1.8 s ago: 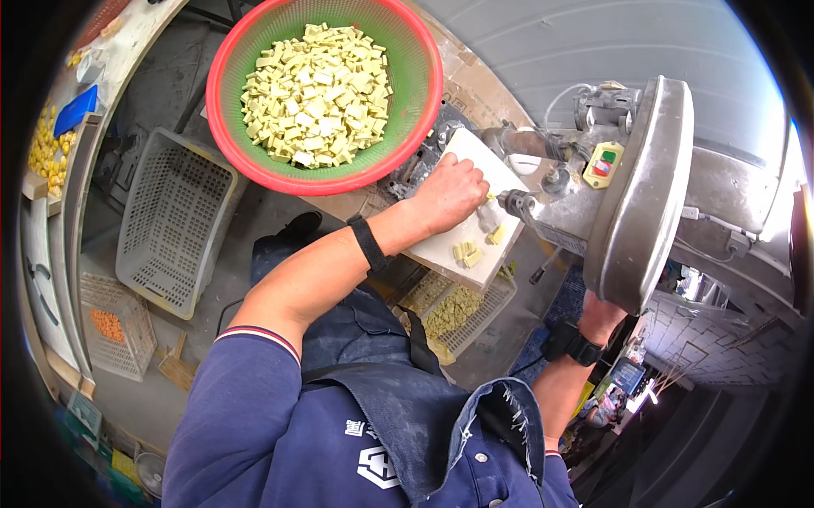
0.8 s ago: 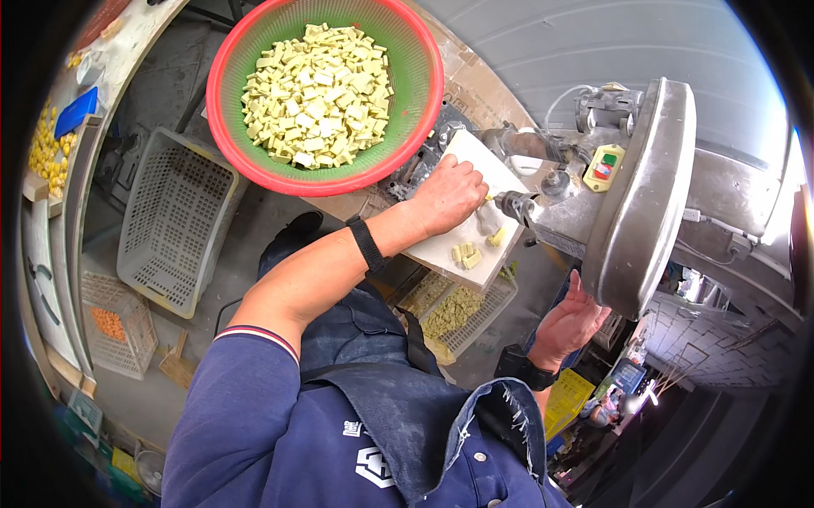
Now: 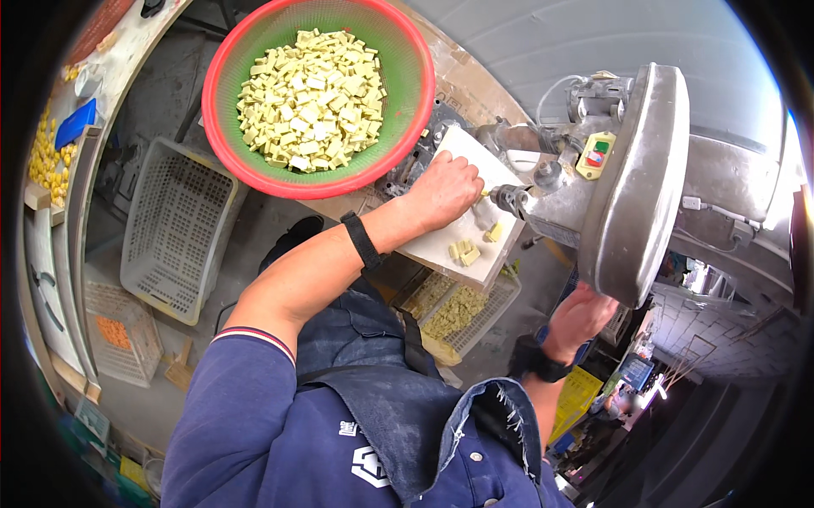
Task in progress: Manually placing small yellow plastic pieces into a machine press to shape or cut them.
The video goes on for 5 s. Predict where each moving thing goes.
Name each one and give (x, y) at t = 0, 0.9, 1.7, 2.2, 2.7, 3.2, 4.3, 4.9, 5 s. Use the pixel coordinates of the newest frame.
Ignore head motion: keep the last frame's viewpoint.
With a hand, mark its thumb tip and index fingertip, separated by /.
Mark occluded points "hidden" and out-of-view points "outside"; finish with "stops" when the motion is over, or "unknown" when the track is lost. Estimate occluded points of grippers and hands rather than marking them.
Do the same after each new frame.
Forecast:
black-handled press lever: (528, 244) (538, 275) stops
small yellow plastic piece: (485, 194) hidden (442, 138) hidden hidden hidden hidden hidden hidden
small yellow plastic piece: (459, 248) (459, 248) (459, 248) (459, 248) (461, 241) (470, 257) (478, 201) (483, 194) (485, 195)
left hand: (468, 191)/(468, 191) (479, 202)/(480, 189) (434, 148)/(430, 137) (417, 222)/(417, 207) (446, 249)/(451, 241) (458, 259)/(458, 256) (468, 204)/(468, 195) (474, 194)/(471, 191) (474, 194)/(474, 192)
right hand: (592, 282)/(607, 269) (619, 263)/(620, 237) (631, 266)/(628, 234) (513, 275)/(509, 267) (509, 282)/(506, 273) (471, 270)/(475, 247) (621, 281)/(619, 263) (641, 272)/(636, 241) (641, 275)/(637, 243)

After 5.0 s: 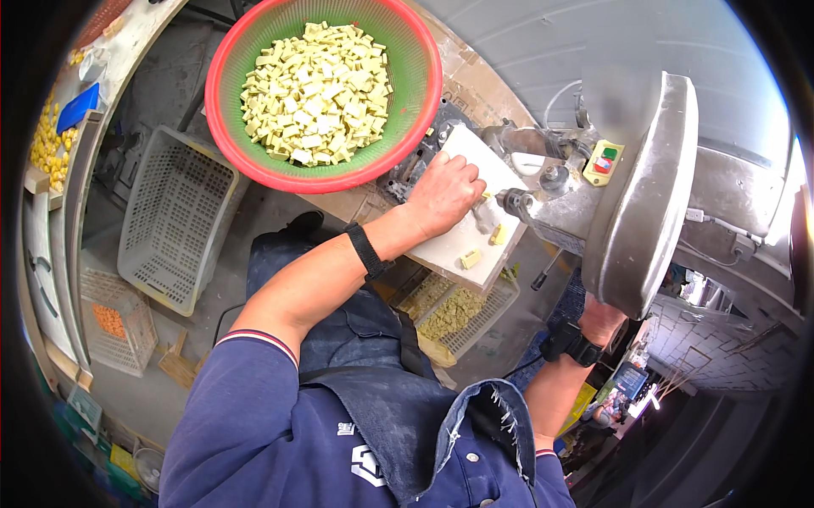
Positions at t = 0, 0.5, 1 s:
black-handled press lever: (538, 279) (531, 268) (531, 240)
right hand: (642, 283)/(639, 250) (626, 284)/(631, 261) (599, 302)/(605, 288)

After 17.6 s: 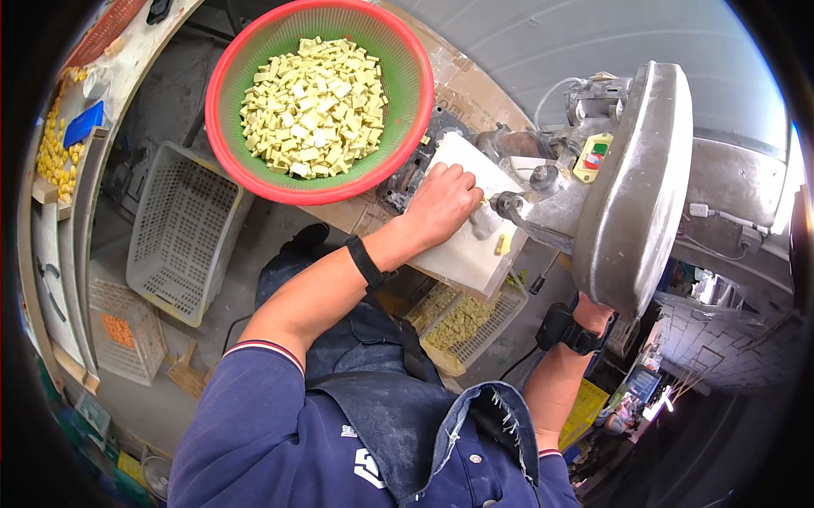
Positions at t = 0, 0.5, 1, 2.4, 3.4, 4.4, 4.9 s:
black-handled press lever: hidden hidden (526, 278) hidden (535, 284) (543, 287) (543, 287)
small yellow plastic piece: (485, 201) (483, 199) (481, 200) (484, 201) (443, 181) hidden hidden
left hand: (470, 201)/(469, 200) (471, 199)/(469, 200) (470, 200)/(468, 201) (470, 199)/(469, 201) (436, 186)/(435, 178) (316, 200)/(318, 190) (347, 206)/(350, 196)

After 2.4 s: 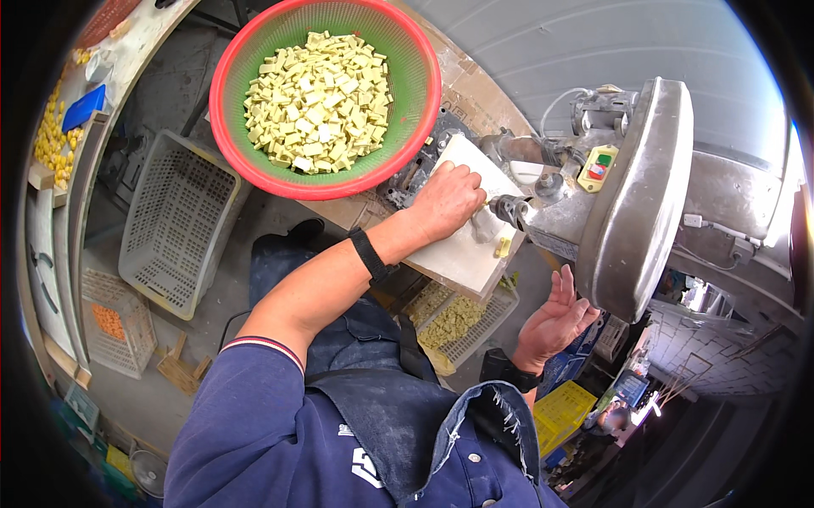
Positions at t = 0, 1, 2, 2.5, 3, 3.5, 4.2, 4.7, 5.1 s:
small yellow plastic piece: (486, 203) (447, 183) hidden hidden hidden hidden hidden hidden hidden
small yellow plastic piece: (502, 248) (502, 248) (502, 248) (503, 241) (483, 294) (473, 310) (474, 309) (471, 306) (475, 292)
left hand: (472, 201)/(471, 203) (439, 187)/(438, 179) (320, 196)/(322, 186) (352, 203)/(355, 194) (414, 267)/(421, 249) (429, 296)/(447, 284) (437, 295)/(450, 283) (438, 296)/(449, 283) (446, 296)/(458, 270)
right hand: (587, 301)/(589, 290) (613, 283)/(612, 257) (489, 246)/(495, 235) (483, 234)/(500, 224) (467, 291)/(472, 291) (446, 305)/(459, 300) (446, 302)/(458, 291) (444, 304)/(454, 294) (454, 291)/(457, 281)

